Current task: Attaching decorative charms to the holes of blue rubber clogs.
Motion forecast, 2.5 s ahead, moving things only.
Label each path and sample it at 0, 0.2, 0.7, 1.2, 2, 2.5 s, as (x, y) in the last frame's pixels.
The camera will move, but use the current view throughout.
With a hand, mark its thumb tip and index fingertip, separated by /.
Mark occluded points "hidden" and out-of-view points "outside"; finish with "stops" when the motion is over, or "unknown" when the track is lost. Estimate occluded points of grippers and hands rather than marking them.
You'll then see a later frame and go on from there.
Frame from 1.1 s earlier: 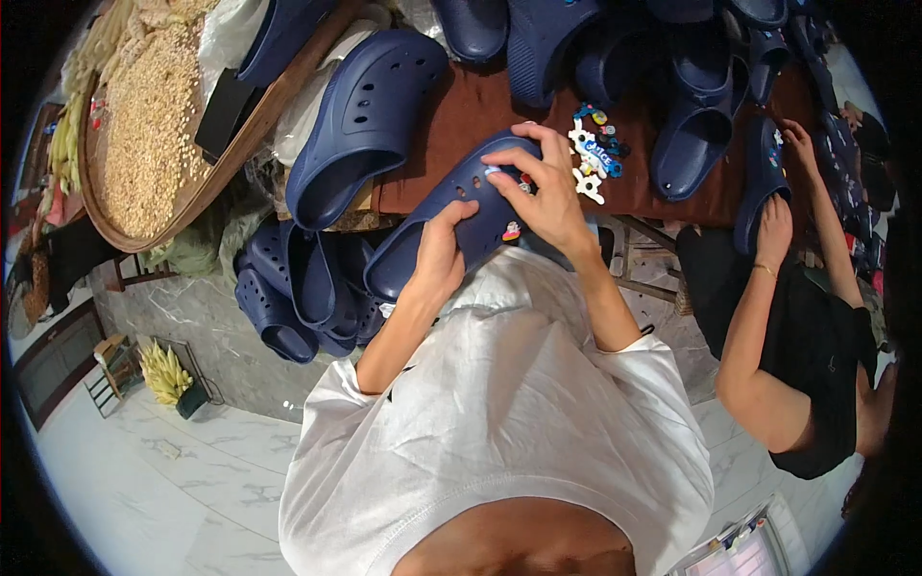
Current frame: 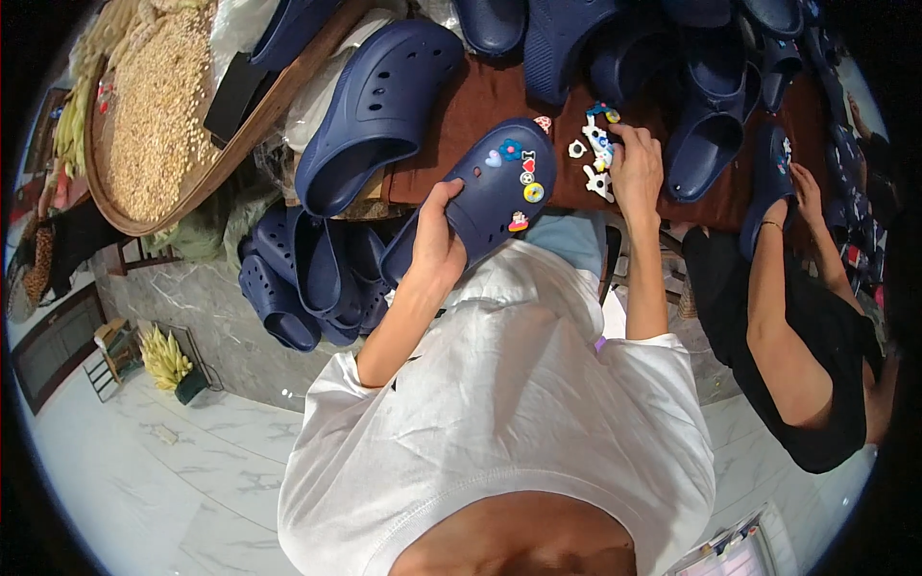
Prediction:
small pink and blue charm: hidden hidden (494, 181) (493, 182) (478, 175) (470, 170)
left hand: (458, 181)/(477, 176) (464, 181)/(481, 178) (479, 188)/(486, 178) (485, 185)/(483, 177) (483, 173)/(482, 170) (452, 176)/(469, 170)
right hand: (620, 146)/(616, 127) (617, 143)/(613, 127) (501, 179)/(505, 174) (501, 187)/(503, 179) (498, 203)/(489, 174) (572, 171)/(572, 155)

